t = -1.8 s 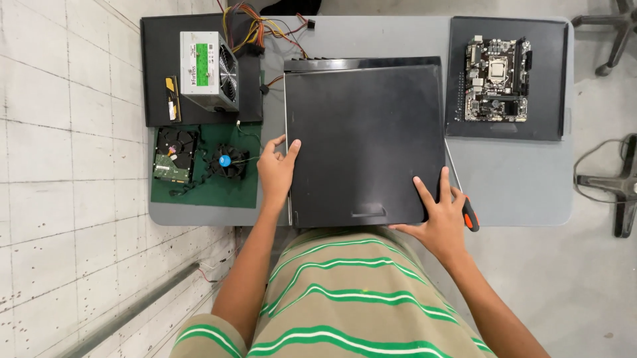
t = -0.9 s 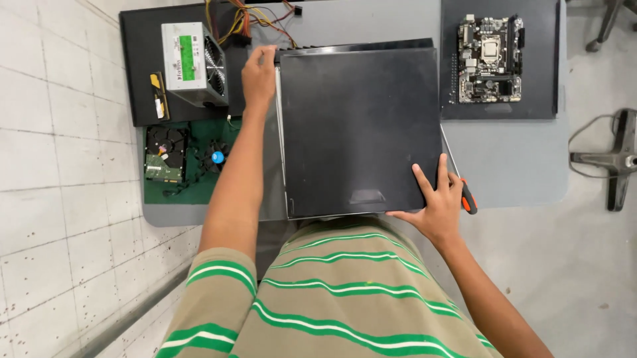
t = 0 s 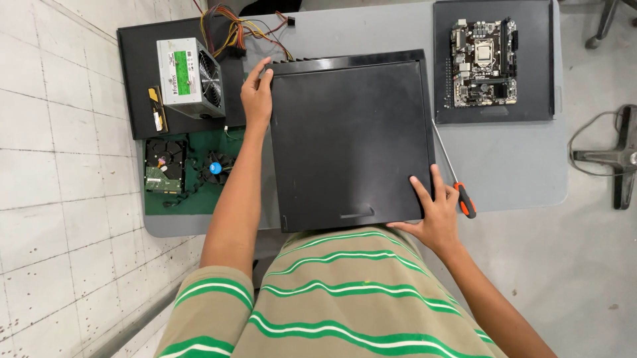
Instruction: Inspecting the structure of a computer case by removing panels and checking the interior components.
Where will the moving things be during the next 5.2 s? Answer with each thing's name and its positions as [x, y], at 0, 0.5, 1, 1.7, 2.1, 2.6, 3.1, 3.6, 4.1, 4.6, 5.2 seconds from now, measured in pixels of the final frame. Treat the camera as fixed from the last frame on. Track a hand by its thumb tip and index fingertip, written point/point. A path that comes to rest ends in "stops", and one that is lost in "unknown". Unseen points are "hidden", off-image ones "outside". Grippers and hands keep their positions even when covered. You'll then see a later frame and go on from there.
black computer case: [351, 139] [351, 139] [351, 139] [351, 139] [351, 139] [351, 139] [354, 132] [355, 125] stops
black case side panel: [349, 145] [347, 146] [351, 145] [351, 146] [352, 144] [351, 141] [353, 138] [354, 131] stops
left hand: [267, 70]/[269, 57] [243, 63]/[273, 60] [271, 98]/[265, 90] [282, 106]/[265, 87] [282, 104]/[265, 85] [279, 89]/[258, 73] [265, 52]/[284, 59] [275, 61]/[281, 60] [297, 81]/[292, 69] [294, 80]/[291, 68] [308, 174]/[328, 173]
right hand: [387, 224]/[412, 180] [386, 223]/[415, 176] [387, 222]/[415, 176] [387, 222]/[415, 176] [386, 220]/[415, 174] [385, 220]/[415, 174] [387, 220]/[418, 174] [400, 211]/[424, 157] [353, 220]/[370, 158] [327, 223]/[329, 168] [461, 179]/[471, 171]

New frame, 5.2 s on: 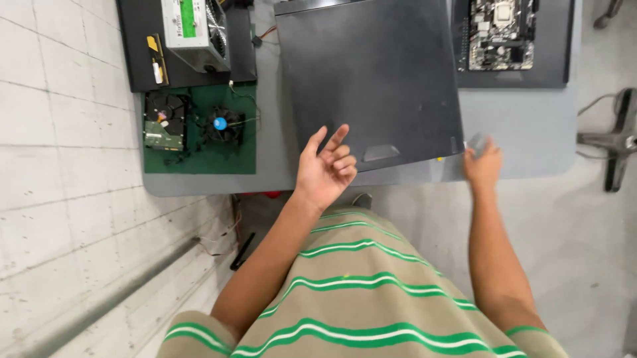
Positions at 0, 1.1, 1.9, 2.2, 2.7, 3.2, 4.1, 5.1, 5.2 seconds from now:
orange and black screwdriver: hidden [431, 235] [435, 192] [435, 183] [449, 179] [413, 194] [383, 248] [346, 253] [346, 253]
left hand: [323, 128]/[345, 128] [356, 138]/[393, 137] [412, 190]/[426, 179] [435, 195]/[440, 179] [434, 202]/[430, 192] [384, 195]/[387, 190] [355, 170]/[362, 168] [326, 183]/[331, 181] [325, 184]/[330, 181]
right hand: [470, 147]/[480, 140] [448, 261]/[442, 241] [419, 209]/[420, 210] [425, 202]/[424, 202] [436, 198]/[433, 197] [408, 219]/[406, 205] [382, 266]/[373, 256] [347, 267]/[338, 268] [346, 267]/[337, 268]

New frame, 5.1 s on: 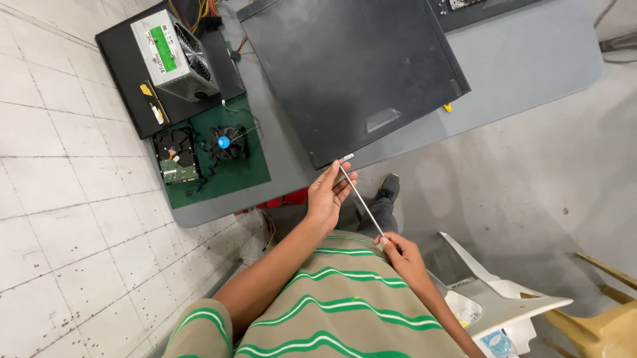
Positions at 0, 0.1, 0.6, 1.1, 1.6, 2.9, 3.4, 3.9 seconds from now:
left hand: [337, 163]/[342, 160] [336, 164]/[341, 161] [334, 164]/[340, 161] [334, 163]/[340, 161] [328, 161]/[299, 141] [333, 151]/[331, 121] [335, 152]/[332, 125] [301, 33]/outside
right hand: [382, 241]/[374, 245] [381, 241]/[373, 245] [379, 242]/[370, 246] [377, 241]/[370, 245] [380, 242]/[373, 246] [386, 244]/[383, 244] [385, 243]/[382, 241] [384, 251]/[389, 246]

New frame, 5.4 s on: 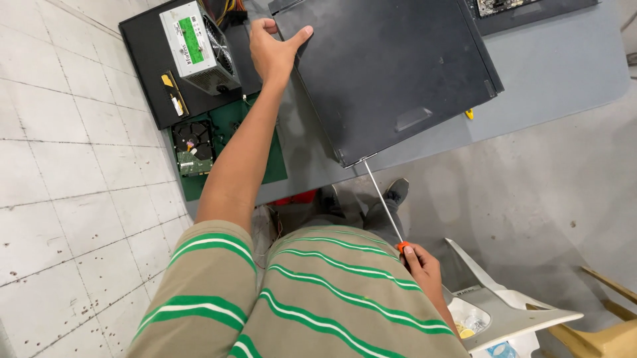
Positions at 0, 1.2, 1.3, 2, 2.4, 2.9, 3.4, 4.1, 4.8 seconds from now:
black computer case: [383, 63] [382, 65] [381, 63] [390, 52] [390, 45] [386, 42] [385, 41] [384, 44] [384, 47]
black case side panel: [383, 65] [382, 67] [381, 65] [392, 53] [391, 47] [387, 44] [385, 44] [385, 47] [384, 50]
orange and black screwdriver: [396, 231] [395, 231] [397, 230] [407, 227] [431, 211] [424, 218] [428, 221] [426, 218] [423, 225]
left hand: [307, 29]/[274, 27] [310, 26]/outside [310, 26]/outside [307, 18]/outside outside outside outside outside outside
right hand: [407, 246]/[396, 253] [402, 248]/[395, 246] [399, 250]/[400, 244] [400, 246]/[407, 249] [439, 229]/[438, 218] [426, 239]/[430, 238] [431, 237]/[433, 233] [430, 230]/[424, 230] [443, 227]/[431, 250]

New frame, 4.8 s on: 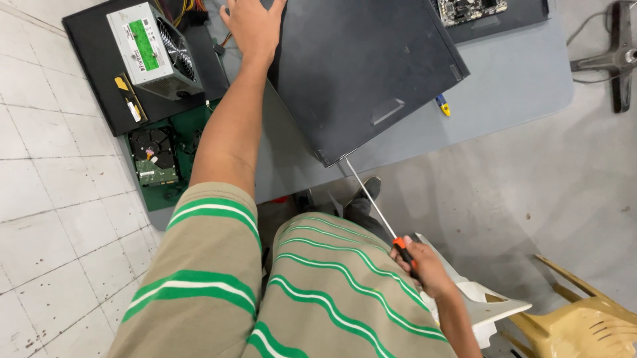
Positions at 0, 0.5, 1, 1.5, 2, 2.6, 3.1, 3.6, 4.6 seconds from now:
right hand: [410, 234]/[399, 256] [405, 233]/[395, 248] [405, 234]/[395, 242] [398, 244]/[397, 238] [390, 252]/[390, 251] [398, 243]/[389, 251] [401, 240]/[390, 251] [394, 244]/[390, 255] [391, 238]/[383, 248]

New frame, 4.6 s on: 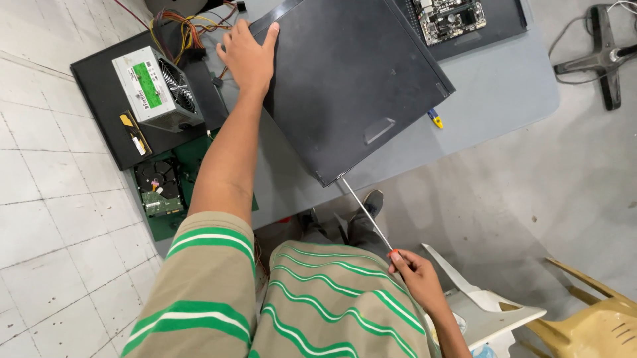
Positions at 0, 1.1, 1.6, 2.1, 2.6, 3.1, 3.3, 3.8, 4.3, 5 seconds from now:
black computer case: [342, 75] [343, 75] [343, 74] [345, 71] [354, 64] [354, 57] [353, 60] [354, 56] [352, 61] [372, 49]
black case side panel: [342, 78] [343, 78] [343, 77] [344, 74] [353, 66] [353, 59] [352, 62] [352, 59] [351, 65] [353, 7]
orange and black screwdriver: [389, 246] [391, 247] [392, 248] [438, 231] [478, 128] [473, 115] stops
left hand: [275, 25]/[251, 30] [275, 25]/[251, 28] [274, 25]/[251, 29] [278, 23]/[256, 20] [447, 111]/[453, 62] [455, 97]/[451, 75] [458, 96]/[448, 78] [457, 96]/[462, 49] [308, 124]/[284, 133] [266, 66]/[258, 47]
right hand: [394, 253]/[387, 263] [390, 256]/[394, 256] [389, 253]/[396, 256] [446, 237]/[436, 250] [476, 134]/[485, 132] [474, 120]/[485, 115] [481, 113]/[491, 108] [485, 71]/[483, 69] [438, 63]/[438, 56] outside/[498, 17]

